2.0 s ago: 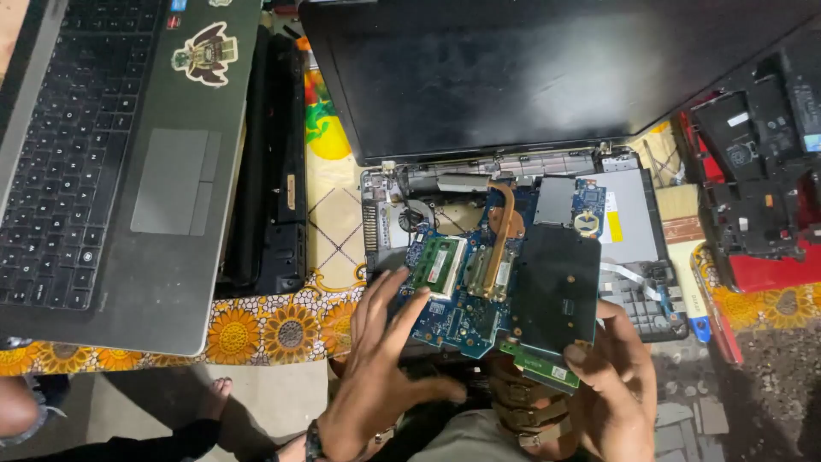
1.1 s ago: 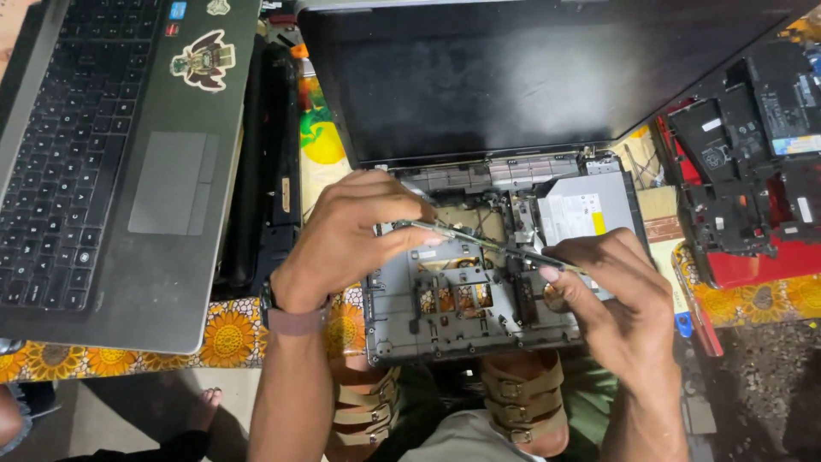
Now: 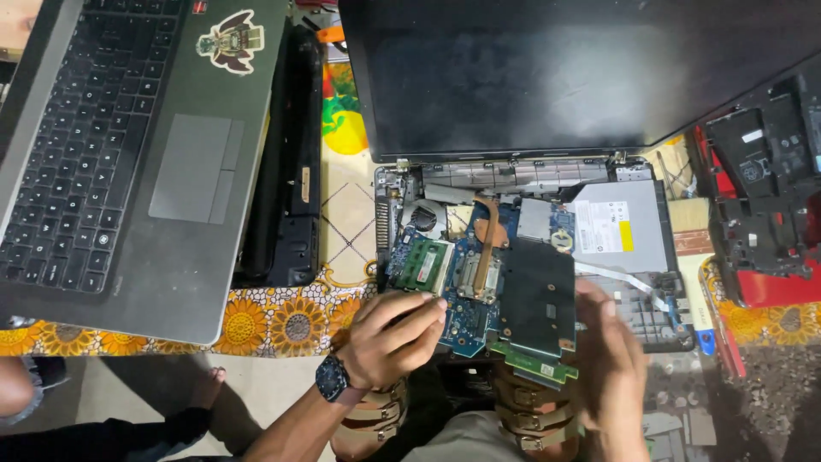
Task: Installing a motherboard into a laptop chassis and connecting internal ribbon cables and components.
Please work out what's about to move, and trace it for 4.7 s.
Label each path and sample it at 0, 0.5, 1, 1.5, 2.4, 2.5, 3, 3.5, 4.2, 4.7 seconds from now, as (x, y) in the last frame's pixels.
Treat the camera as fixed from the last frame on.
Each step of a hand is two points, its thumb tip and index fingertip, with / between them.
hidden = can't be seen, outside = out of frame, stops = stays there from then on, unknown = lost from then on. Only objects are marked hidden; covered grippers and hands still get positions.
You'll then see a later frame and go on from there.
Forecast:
blue laptop motherboard: (494, 276) (489, 258) (486, 259) (474, 263) stops
left hand: (447, 315)/(440, 326) (442, 322)/(449, 314) (413, 205)/(411, 177) (411, 200)/(412, 168) (409, 211)/(402, 173) (410, 210)/(404, 173) (433, 243)/(439, 235) (431, 230)/(439, 235) (431, 234)/(444, 231) (418, 244)/(441, 224)
right hand: (608, 305)/(570, 284) (537, 306)/(540, 276) (544, 298)/(545, 268) (516, 303)/(521, 269) (529, 292)/(546, 252) (531, 293)/(551, 254) (527, 309)/(545, 270) (529, 298)/(542, 269) (525, 305)/(535, 268) (527, 307)/(536, 267)

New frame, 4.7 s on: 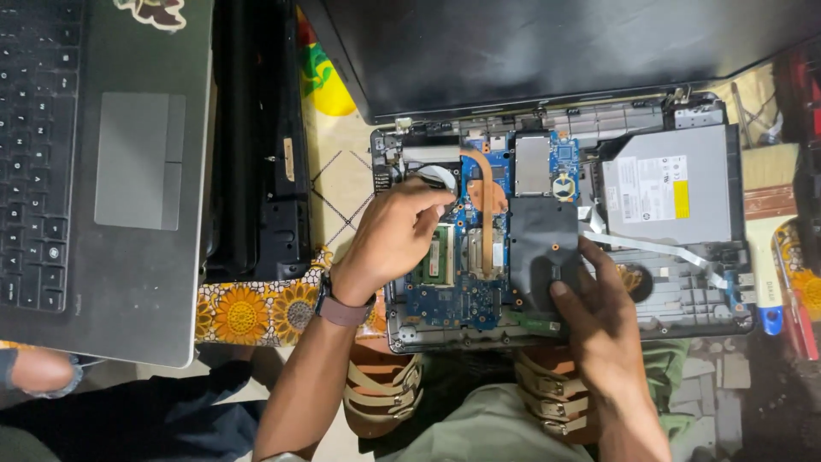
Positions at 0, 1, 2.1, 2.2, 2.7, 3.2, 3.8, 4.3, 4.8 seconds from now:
blue laptop motherboard: (493, 235) (495, 236) (500, 177) (494, 175) (350, 190) (313, 171) (341, 171) (344, 170) (356, 169)
thin cooling fan cable: hidden hidden hidden hidden (455, 213) (458, 207) (471, 198) (480, 195) (483, 190)
left hand: (428, 218)/(453, 194) (416, 230)/(449, 194) (418, 251)/(430, 208) (404, 249)/(425, 203) (327, 268)/(314, 264) (310, 271)/(297, 253) (326, 273)/(305, 239) (328, 270)/(314, 243) (332, 265)/(319, 245)
right hand: (555, 290)/(566, 241) (561, 293)/(572, 244) (586, 240)/(586, 190) (533, 239)/(526, 210) (466, 225)/(452, 198) (468, 223)/(458, 196) (483, 218)/(475, 187) (493, 214)/(485, 187) (496, 231)/(486, 203)

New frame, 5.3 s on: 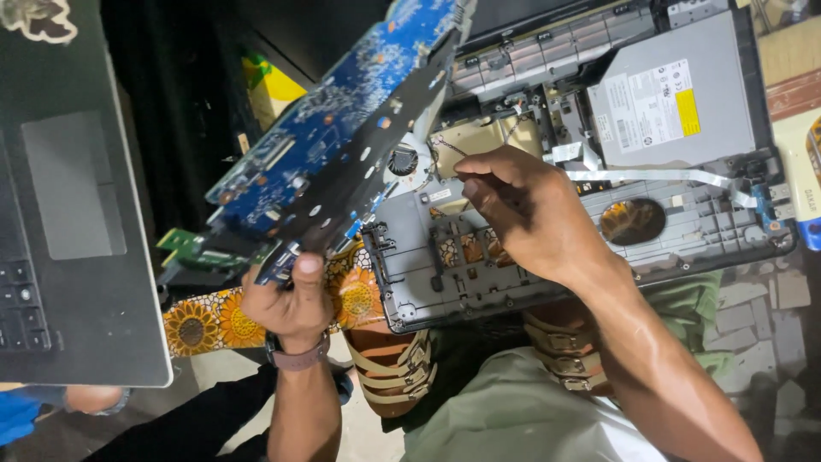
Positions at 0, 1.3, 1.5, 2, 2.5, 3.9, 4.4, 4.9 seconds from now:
blue laptop motherboard: (336, 148) (345, 134) (341, 131) (493, 239) (482, 224) (485, 218) (484, 209) (480, 208)
thin cooling fan cable: (449, 150) (440, 152) (441, 152) hidden hidden hidden hidden (434, 178)
left hand: (311, 263)/(310, 263) (309, 248)/(315, 243) (307, 251)/(316, 251) (421, 287)/(432, 283) (412, 302)/(435, 295) (405, 188)/(444, 175) (414, 186)/(448, 173) (416, 173)/(435, 187)
right hand: (472, 191)/(458, 166) (467, 200)/(454, 168) (466, 201)/(454, 168) (585, 218)/(580, 218) (556, 254)/(577, 234) (560, 236)/(553, 200) (549, 223)/(549, 207) (544, 220)/(545, 204)

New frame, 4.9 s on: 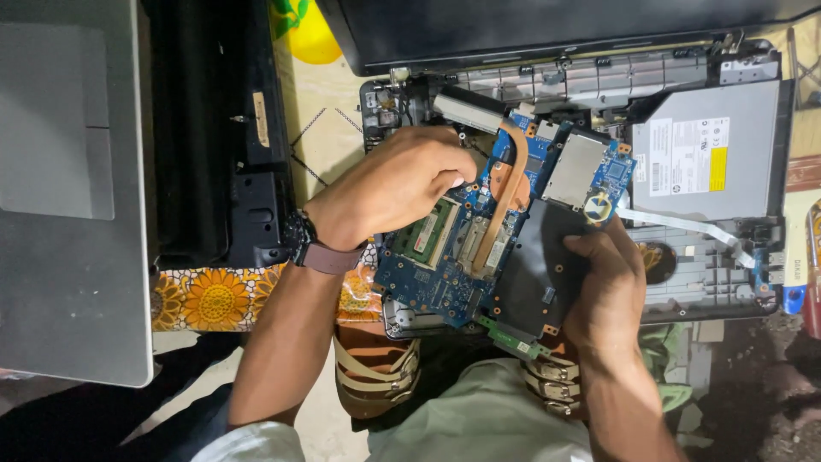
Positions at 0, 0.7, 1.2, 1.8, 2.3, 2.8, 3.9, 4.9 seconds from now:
blue laptop motherboard: (504, 221) (506, 215) (510, 206) (508, 202) (507, 201) (508, 200) (505, 198) (502, 197)
left hand: (449, 173)/(465, 192) (447, 169)/(467, 181) (439, 161)/(453, 181) (455, 168)/(469, 174) (442, 163)/(471, 169) (454, 168)/(469, 174) (461, 171)/(465, 179) (435, 167)/(431, 182)
right hand: (570, 246)/(571, 230) (580, 231)/(597, 238) (576, 217)/(579, 201) (578, 214)/(586, 206) (579, 217)/(584, 200) (578, 216)/(583, 198) (575, 214)/(575, 187) (575, 214)/(577, 195)

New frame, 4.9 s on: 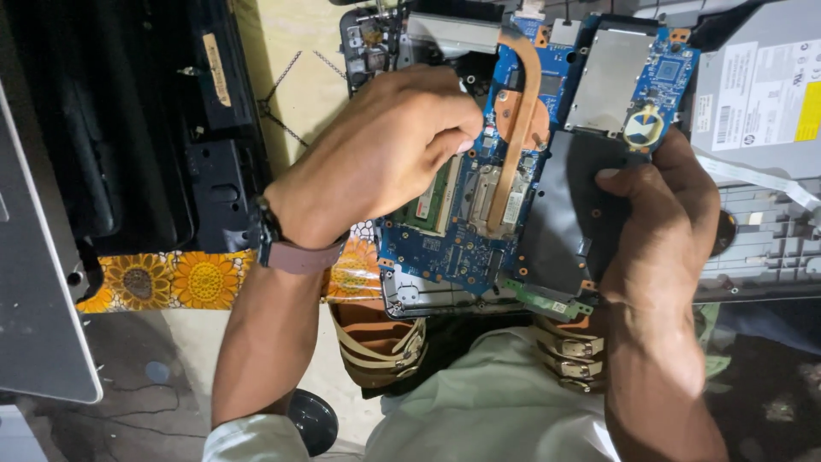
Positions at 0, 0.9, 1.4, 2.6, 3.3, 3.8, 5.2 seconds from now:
left hand: (435, 126)/(429, 146) (404, 141)/(417, 140) (415, 146)/(437, 151) (393, 175)/(440, 139) (432, 160)/(455, 128) (455, 135)/(459, 137) (397, 161)/(423, 169)
right hand: (610, 180)/(615, 155) (608, 180)/(612, 148) (608, 179)/(612, 147) (611, 184)/(609, 124) (605, 178)/(607, 148) (608, 176)/(605, 138) (607, 176)/(608, 146)

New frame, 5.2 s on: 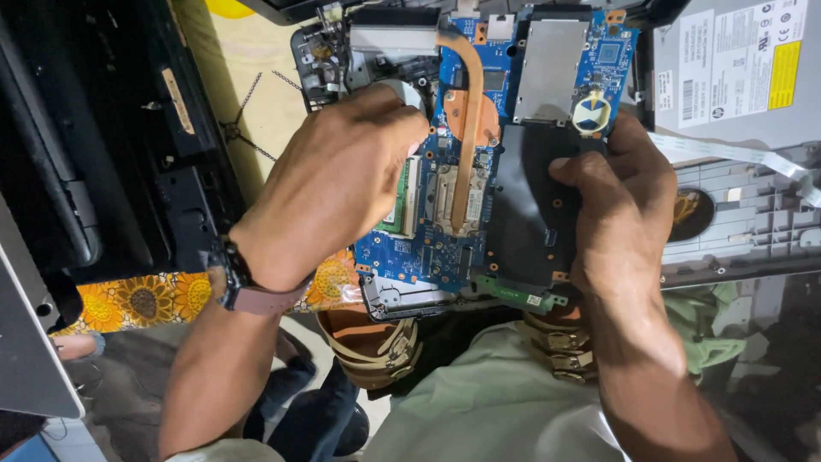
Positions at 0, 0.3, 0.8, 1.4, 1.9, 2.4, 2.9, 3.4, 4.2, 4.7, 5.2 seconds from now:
blue laptop motherboard: (485, 157) (487, 158) (488, 158) (488, 162) (486, 177) (490, 173) (491, 167) (487, 159) (489, 161) stops
left hand: (358, 169)/(379, 175) (376, 171)/(417, 133) (359, 160)/(392, 164) (389, 149)/(391, 183) (394, 158)/(397, 178) (400, 143)/(393, 185) (398, 148)/(409, 162) (402, 132)/(419, 136) (400, 125)/(392, 156) (393, 125)/(382, 148) (377, 143)/(371, 152)
right hand: (561, 165)/(561, 135) (560, 167)/(559, 131) (559, 167)/(564, 142) (560, 164)/(564, 136) (560, 166)/(561, 154) (561, 172)/(565, 135) (562, 166)/(572, 129) (570, 163)/(574, 139) (569, 162)/(574, 132) (569, 164)/(575, 139) (569, 164)/(576, 139)

